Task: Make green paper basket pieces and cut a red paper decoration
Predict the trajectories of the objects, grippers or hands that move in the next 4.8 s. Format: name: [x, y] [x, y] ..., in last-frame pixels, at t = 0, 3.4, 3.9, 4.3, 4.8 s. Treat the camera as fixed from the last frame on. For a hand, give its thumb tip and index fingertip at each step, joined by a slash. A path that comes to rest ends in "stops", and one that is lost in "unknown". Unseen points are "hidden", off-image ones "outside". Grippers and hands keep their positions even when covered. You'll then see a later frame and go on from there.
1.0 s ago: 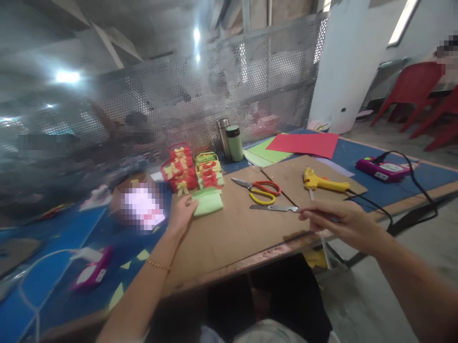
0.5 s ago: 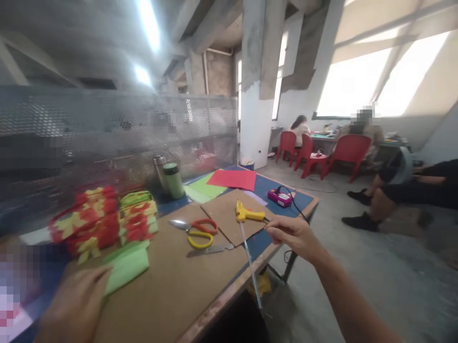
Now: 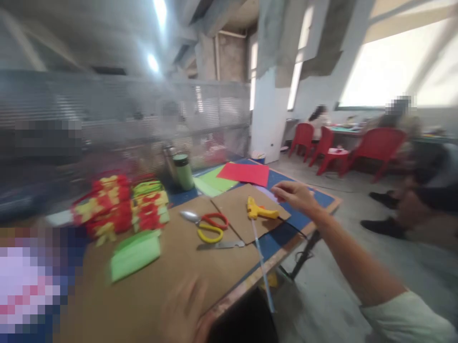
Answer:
red paper sheet: [245, 173] hidden [242, 170] [235, 170] [182, 255]
left hand: [206, 310]/[206, 285] [133, 270]/[147, 264] unknown

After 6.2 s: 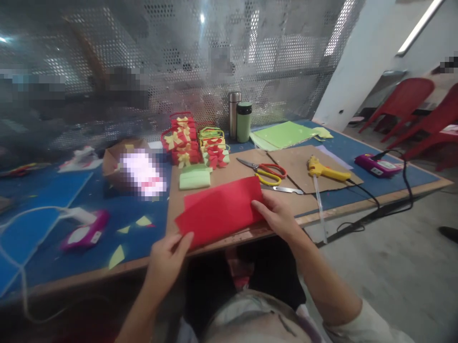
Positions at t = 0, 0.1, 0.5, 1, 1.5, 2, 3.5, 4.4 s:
left hand: [189, 234]/[184, 254] [189, 229]/[182, 250] [188, 216]/[187, 208] [185, 217]/[186, 205] [187, 219]/[191, 212] [187, 222]/[192, 213] [203, 220]/[219, 210] [197, 220]/[217, 209]
right hand: [252, 202]/[246, 198] [250, 198]/[246, 191] [246, 196]/[245, 182] [247, 195]/[248, 196] [248, 196]/[249, 200] [248, 197]/[250, 201] [245, 193]/[241, 196] [262, 234]/[255, 217]

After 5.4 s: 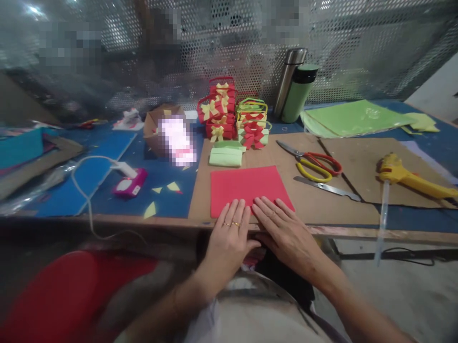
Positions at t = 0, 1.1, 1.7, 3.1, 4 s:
left hand: [259, 242]/[250, 209] [231, 214]/[239, 204] [219, 208]/[229, 205] [220, 175]/[218, 182] [221, 175]/[217, 182]
right hand: [262, 231]/[251, 209] [252, 220]/[250, 206] [286, 214]/[273, 210] [278, 184]/[282, 190] [280, 185]/[282, 184]

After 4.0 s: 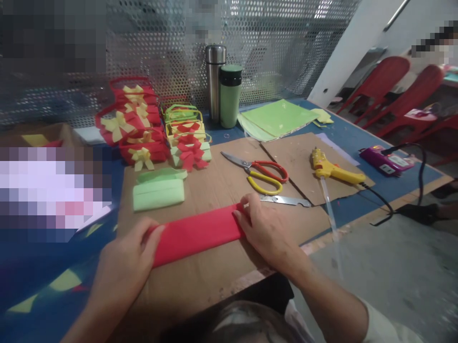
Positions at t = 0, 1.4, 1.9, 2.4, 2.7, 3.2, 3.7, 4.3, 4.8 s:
red paper sheet: [198, 234] [205, 233] [205, 235] [202, 235] [205, 232] [207, 230] [213, 226] [212, 233] [203, 235]
left hand: [159, 230]/[157, 237] [149, 237]/[152, 233] [148, 244]/[153, 235] [147, 245]/[158, 241] [157, 241]/[175, 233] [177, 247]/[191, 225] [177, 249]/[187, 229] [178, 249]/[193, 224] [196, 259]/[196, 233]
right hand: [239, 213]/[241, 210] [240, 214]/[245, 217] [240, 214]/[244, 216] [240, 213]/[243, 216] [239, 213]/[242, 215] [238, 210]/[243, 211] [187, 297]/[189, 250] [247, 269]/[248, 237] [215, 294]/[209, 242]

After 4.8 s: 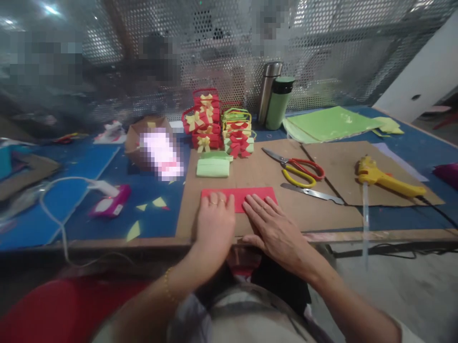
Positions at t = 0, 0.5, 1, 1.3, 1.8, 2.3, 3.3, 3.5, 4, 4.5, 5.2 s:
red paper sheet: [238, 199] [237, 200] [237, 199] [226, 207] [228, 221] [216, 213] [217, 214] [216, 214] [218, 214] [252, 212] [256, 193]
flat metal knife: [313, 193] [313, 193] [313, 193] [313, 193] [302, 192] [287, 235] [268, 251] [268, 250] [266, 251] [292, 253] [299, 240]
left hand: [230, 213]/[233, 198] [224, 234]/[214, 212] [229, 221]/[226, 204] [227, 213]/[217, 196] [229, 226]/[222, 202] [219, 216]/[210, 199] [220, 217]/[211, 198] [220, 217]/[211, 198] [219, 218]/[213, 199] [256, 219]/[250, 196] [265, 211]/[261, 205]
right hand: [240, 238]/[241, 205] [240, 242]/[242, 206] [231, 248]/[239, 210] [234, 265]/[239, 224] [319, 201]/[316, 203] [301, 242]/[298, 257] [280, 255]/[276, 265] [279, 254]/[274, 264] [272, 257]/[268, 259] [304, 257]/[291, 261] [304, 246]/[296, 264]

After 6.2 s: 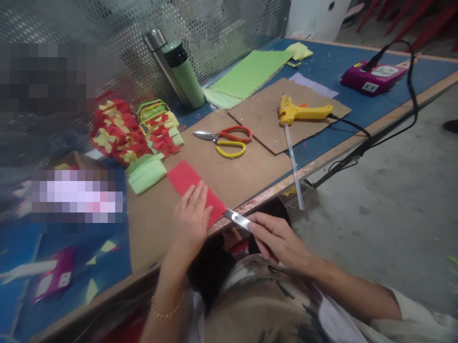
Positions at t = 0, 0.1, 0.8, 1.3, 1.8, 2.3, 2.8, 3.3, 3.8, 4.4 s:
flat metal knife: [239, 219] [239, 219] [238, 219] [237, 218] [236, 217] [237, 226] stops
left hand: [209, 207]/[208, 186] [209, 207]/[208, 186] [209, 207]/[208, 185] [208, 207]/[209, 185] [209, 207]/[209, 186] [209, 214]/[209, 190] [209, 213]/[210, 198] stops
right hand: [244, 223]/[242, 235] [245, 223]/[242, 235] [243, 222]/[242, 235] [242, 220]/[243, 235] [241, 221]/[241, 234] [241, 230]/[240, 242] [234, 234]/[232, 243] stops

